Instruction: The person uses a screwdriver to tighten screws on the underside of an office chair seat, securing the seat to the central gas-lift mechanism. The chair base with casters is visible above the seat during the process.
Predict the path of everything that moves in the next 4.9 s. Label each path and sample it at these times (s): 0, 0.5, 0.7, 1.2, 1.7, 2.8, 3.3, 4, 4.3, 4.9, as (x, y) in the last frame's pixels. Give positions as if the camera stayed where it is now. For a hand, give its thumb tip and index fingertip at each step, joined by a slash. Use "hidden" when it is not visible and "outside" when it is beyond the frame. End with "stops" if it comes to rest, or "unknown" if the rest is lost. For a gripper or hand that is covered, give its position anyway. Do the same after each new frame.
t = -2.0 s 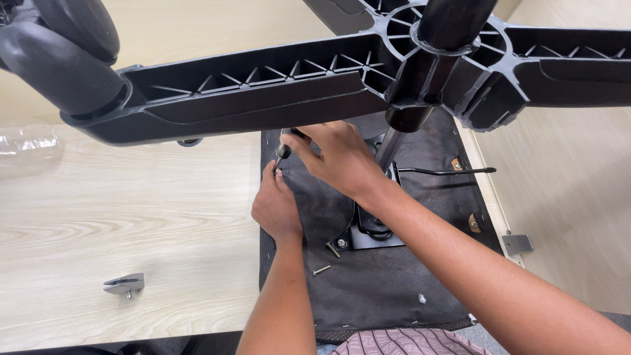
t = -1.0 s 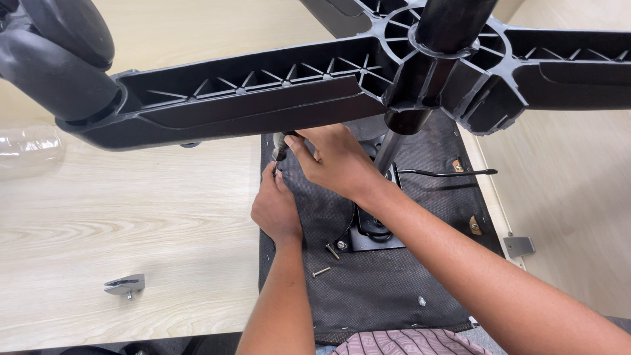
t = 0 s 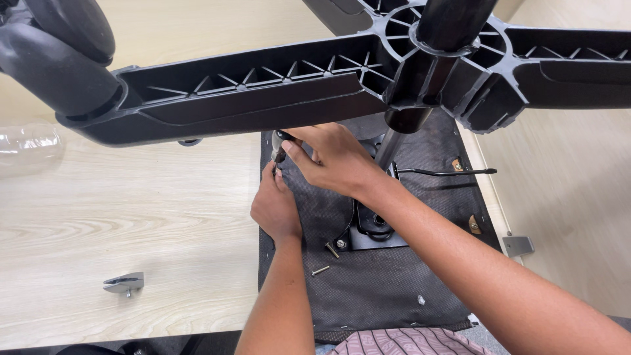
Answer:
right hand: (286, 145)/(284, 138) (287, 136)/(291, 136) (285, 131)/(290, 133) (286, 150)/(286, 122) (298, 142)/(304, 140) (288, 142)/(303, 144) (287, 145)/(301, 140) (285, 148)/(310, 148) (289, 144)/(301, 148) (277, 149)/(311, 156)

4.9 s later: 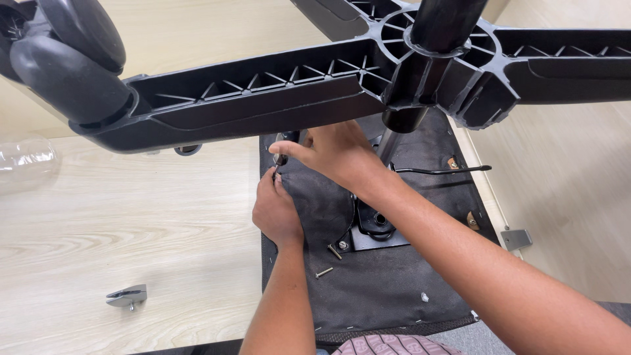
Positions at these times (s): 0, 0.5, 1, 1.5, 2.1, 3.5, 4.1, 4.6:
right hand: (278, 149)/(311, 154) (286, 150)/(291, 146) (287, 138)/(297, 136) (284, 141)/(303, 144) (286, 143)/(305, 150) (293, 135)/(302, 138) (292, 133)/(297, 132) (282, 141)/(296, 140)

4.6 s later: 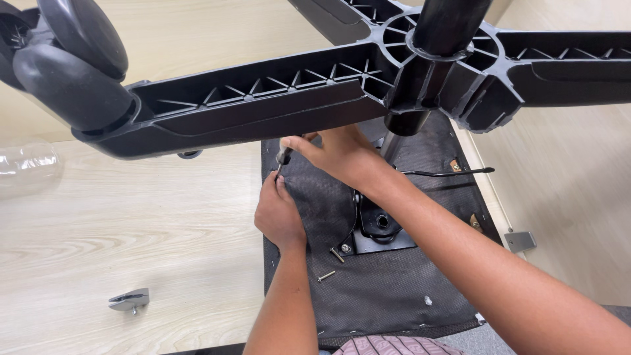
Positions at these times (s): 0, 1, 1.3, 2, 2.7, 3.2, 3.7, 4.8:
right hand: (283, 144)/(297, 143) (287, 143)/(297, 144) (288, 146)/(307, 146) (293, 143)/(300, 144) (288, 151)/(306, 152) (291, 148)/(302, 145) (284, 148)/(301, 148) (280, 150)/(303, 150)

